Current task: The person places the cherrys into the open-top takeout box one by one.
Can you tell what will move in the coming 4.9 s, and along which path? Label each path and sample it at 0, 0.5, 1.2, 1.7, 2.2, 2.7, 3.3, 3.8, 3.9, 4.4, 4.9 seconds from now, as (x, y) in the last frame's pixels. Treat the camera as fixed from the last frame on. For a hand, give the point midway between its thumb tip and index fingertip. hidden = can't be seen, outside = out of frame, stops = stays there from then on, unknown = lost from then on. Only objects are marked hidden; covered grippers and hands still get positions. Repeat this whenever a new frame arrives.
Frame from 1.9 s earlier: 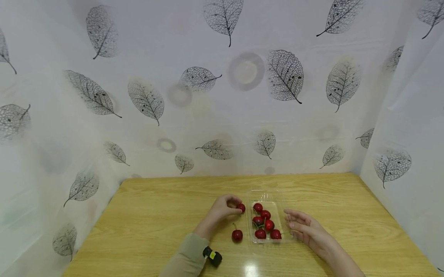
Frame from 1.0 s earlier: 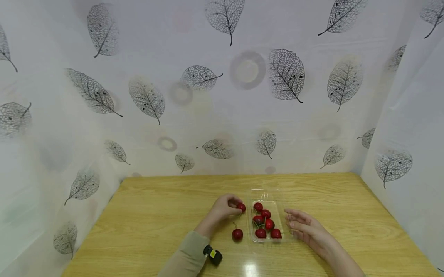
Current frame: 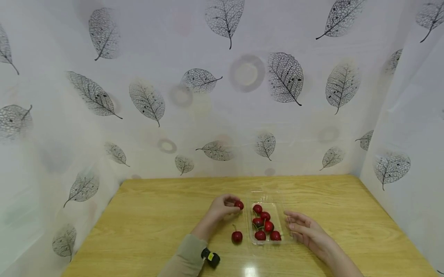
red cherry: (239, 205) (240, 201) (253, 202) (265, 209) (275, 215) (278, 221) (279, 226) stops
left hand: (239, 207) (240, 202) (254, 204) (266, 210) (276, 216) (280, 223) (279, 227) (278, 224) (278, 223) (277, 221) (269, 221)

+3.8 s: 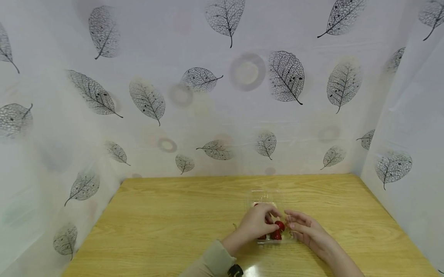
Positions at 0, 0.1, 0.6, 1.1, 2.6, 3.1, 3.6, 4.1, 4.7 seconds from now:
left hand: (279, 224) (279, 222) (278, 220) (270, 220) (240, 221) (239, 227) (241, 234) stops

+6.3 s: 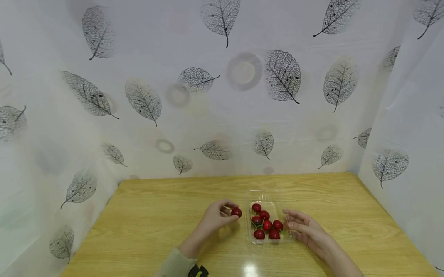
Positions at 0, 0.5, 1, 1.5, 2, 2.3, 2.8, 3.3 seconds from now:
red cherry: (237, 212) (243, 202) (254, 199) (266, 204) (272, 210) stops
left hand: (238, 214) (245, 204) (256, 200) (268, 205) (275, 212) stops

